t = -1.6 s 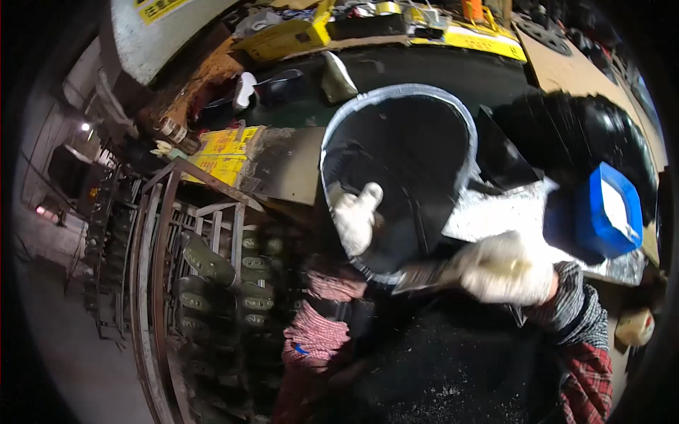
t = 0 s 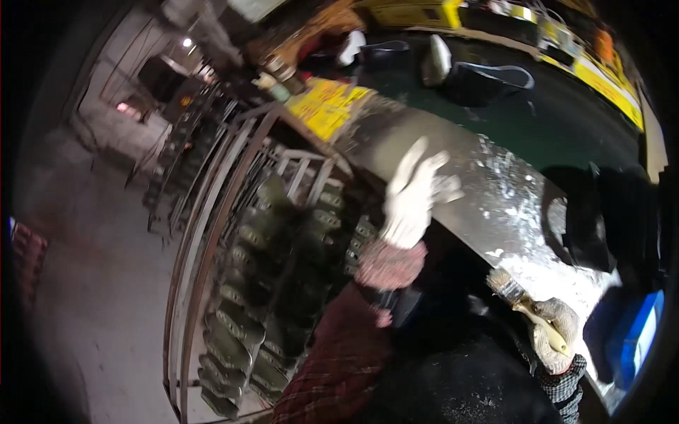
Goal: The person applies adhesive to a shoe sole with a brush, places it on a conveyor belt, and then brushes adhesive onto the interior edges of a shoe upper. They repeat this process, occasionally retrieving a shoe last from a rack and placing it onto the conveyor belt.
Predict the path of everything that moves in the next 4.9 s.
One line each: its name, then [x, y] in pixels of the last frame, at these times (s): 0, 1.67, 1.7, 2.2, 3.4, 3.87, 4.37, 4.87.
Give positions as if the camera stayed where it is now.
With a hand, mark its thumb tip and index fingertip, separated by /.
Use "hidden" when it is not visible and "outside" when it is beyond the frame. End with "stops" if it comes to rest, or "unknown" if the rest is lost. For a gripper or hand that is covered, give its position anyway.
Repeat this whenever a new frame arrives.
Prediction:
wooden-handled glue brush: [525, 307] hidden hidden [530, 271] [514, 282] [495, 296] [587, 341] hidden
black shoe upper: [584, 217] [584, 217] [584, 217] [584, 217] [584, 217] [584, 217] [584, 217] [511, 222]
green shoe last with white sole: hidden [449, 256] [454, 253] [458, 259] [464, 258] [444, 250] [473, 84] [473, 84]
left hand: [427, 166]/[422, 145] [404, 271]/[443, 299] [404, 267]/[445, 300] [404, 268]/[449, 294] [411, 258]/[454, 279] [388, 253]/[435, 279] [521, 183]/[530, 202] [458, 211]/[482, 219]

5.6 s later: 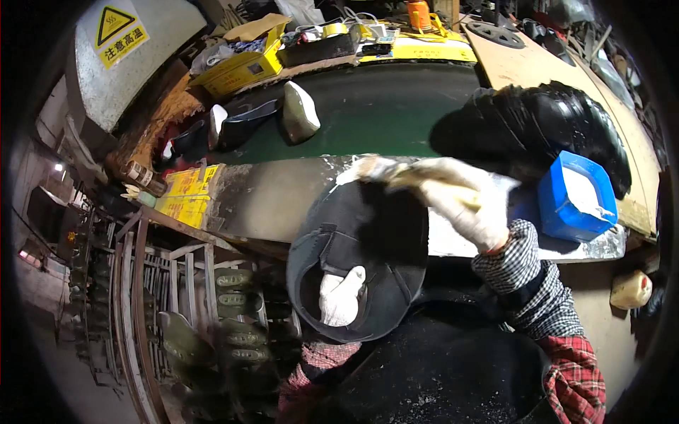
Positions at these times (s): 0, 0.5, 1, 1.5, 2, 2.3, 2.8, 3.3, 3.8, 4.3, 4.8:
wooden-handled glue brush: [408, 176] [326, 250] [473, 277] [480, 255] [474, 255] [451, 264] [446, 278] [615, 190] [611, 227] [426, 259] [420, 262]
black shoe upper: [359, 254] [367, 214] [379, 216] [338, 242] [291, 111] stops
green shoe last with white sole: hidden hidden hidden [181, 339] [181, 339] [181, 339] [175, 329] [333, 246] [363, 259] [375, 265] [389, 255]
left hand: [352, 264]/[355, 266] [366, 245]/[371, 247] [365, 234]/[356, 253] [355, 263]/[354, 245] [326, 144]/[335, 139] [202, 316]/[188, 307] [180, 349]/[178, 341] [274, 311]/[312, 272] [331, 303]/[387, 310] [332, 287]/[379, 279] [344, 285]/[384, 277]
right hand: [433, 195]/[423, 177] [342, 277]/[323, 234] [505, 255]/[495, 245] [490, 276]/[478, 264] [486, 273]/[485, 252] [475, 277]/[471, 261] [476, 294]/[468, 273] [623, 186]/[619, 186] [615, 222]/[609, 217] [448, 238]/[440, 229] [423, 275]/[415, 267]

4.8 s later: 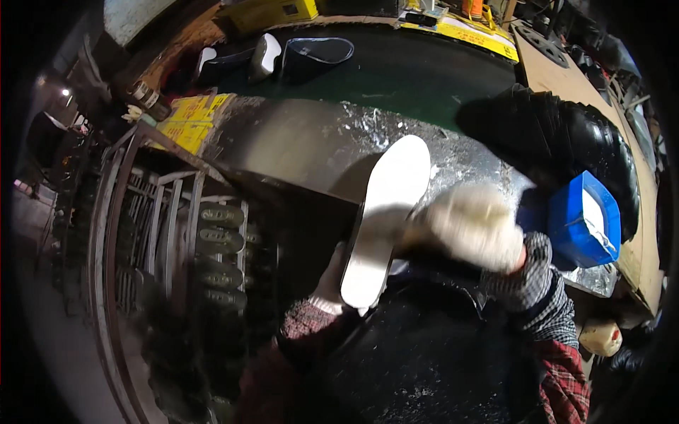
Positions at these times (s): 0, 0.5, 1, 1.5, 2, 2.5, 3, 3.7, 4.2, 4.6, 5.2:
wooden-handled glue brush: [430, 228] [408, 296] [428, 212] [585, 225] [609, 243] [610, 246] [448, 127] [399, 287] [538, 170] [483, 228] [442, 235]
black shoe upper: hidden hidden hidden hidden [519, 123] [350, 215] [350, 189] [399, 165] [403, 192] [381, 98] [338, 47]
green shoe last with white sole: [385, 220] [379, 219] [361, 226] [283, 41] stops
left hand: [335, 239]/[379, 240] [330, 234]/[380, 235] [309, 241]/[360, 254] [340, 104]/[356, 111] [492, 103]/[485, 109] [286, 237]/[303, 229] [358, 213]/[356, 198] [380, 190]/[382, 195] [383, 210]/[388, 180] [380, 135]/[378, 129] [146, 336]/[133, 334]
right hand: [430, 241]/[422, 232] [445, 299]/[437, 285] [441, 232]/[435, 222] [588, 257]/[593, 240] [614, 269]/[616, 255] [616, 253]/[614, 249] [461, 151]/[453, 137] [425, 308]/[409, 274] [543, 194]/[541, 179] [493, 243]/[497, 226] [466, 244]/[459, 231]

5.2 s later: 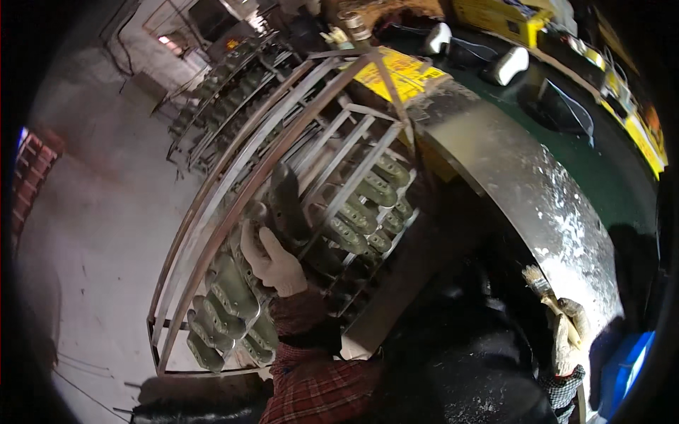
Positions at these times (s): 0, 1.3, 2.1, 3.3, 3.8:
wooden-handled glue brush: [550, 300] [619, 375] [585, 249] [546, 288] [596, 357]
green shoe last with white sole: hidden [486, 246] [510, 266] [474, 252] [527, 84]
left hand: [273, 225]/[257, 216] [471, 249]/[489, 294] [476, 250]/[505, 274] [449, 232]/[483, 265] [572, 147]/[570, 170]

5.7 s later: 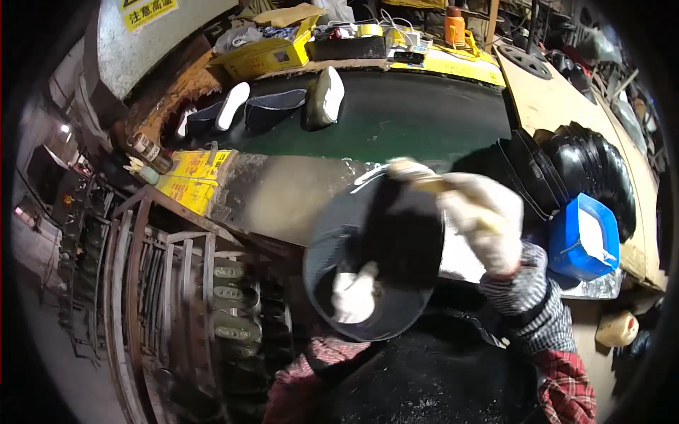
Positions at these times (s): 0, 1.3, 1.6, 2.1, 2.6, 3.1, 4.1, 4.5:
wooden-handled glue brush: [435, 184] [484, 270] [467, 274] [426, 290] [452, 282] [588, 213] [428, 216] [432, 216]
black shoe upper: [373, 254] [334, 103] stops
green shoe last with white sole: hidden hidden hidden [182, 422] hidden hidden [375, 278] [388, 274]
left hand: [372, 256]/[370, 242] [384, 163]/[388, 150] [297, 219]/[289, 197] [196, 421]/[183, 419] [173, 312]/[188, 295] [282, 236]/[305, 225] [336, 301]/[381, 306] [344, 298]/[384, 300]
right hand: [460, 207]/[444, 186] [494, 290]/[494, 273] [490, 284]/[485, 272] [454, 294]/[444, 283] [445, 296]/[431, 275] [582, 241]/[587, 223] [436, 234]/[430, 219] [443, 214]/[440, 217]

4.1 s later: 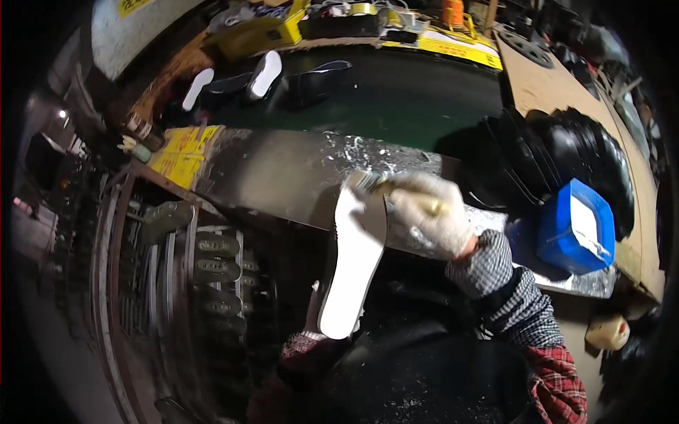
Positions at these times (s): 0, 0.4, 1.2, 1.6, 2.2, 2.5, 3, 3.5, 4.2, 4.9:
wooden-handled glue brush: [395, 191] [397, 190] [383, 323] [399, 238] [641, 232] [651, 226] [624, 181] [647, 264] [611, 366] [613, 320]
black shoe upper: hidden hidden hidden hidden hidden [486, 173] [486, 173] [443, 179] [420, 175] [387, 170]
green shoe last with white sole: [353, 258] [367, 254] [370, 247] [357, 261] [311, 76] stops
nested stack of black shoe uppers: [557, 157] [557, 157] [557, 157] [557, 157] [557, 157] [557, 157] [557, 165] [589, 161] stops
left hand: [310, 280]/[355, 286] [316, 276]/[358, 280] [312, 271]/[355, 271] [307, 276]/[342, 273] [280, 158]/[303, 163] [431, 205]/[438, 194] [476, 184]/[476, 174] [407, 202]/[415, 177] [302, 173]/[289, 159] [383, 231]/[361, 211]
right hand: [402, 210]/[399, 194] [409, 188]/[407, 192] [423, 338]/[408, 323] [414, 258]/[410, 256] [627, 257]/[634, 244] [642, 215]/[647, 214] [616, 179]/[617, 179] [640, 268]/[648, 258] [599, 376]/[608, 368] [602, 327]/[613, 318]

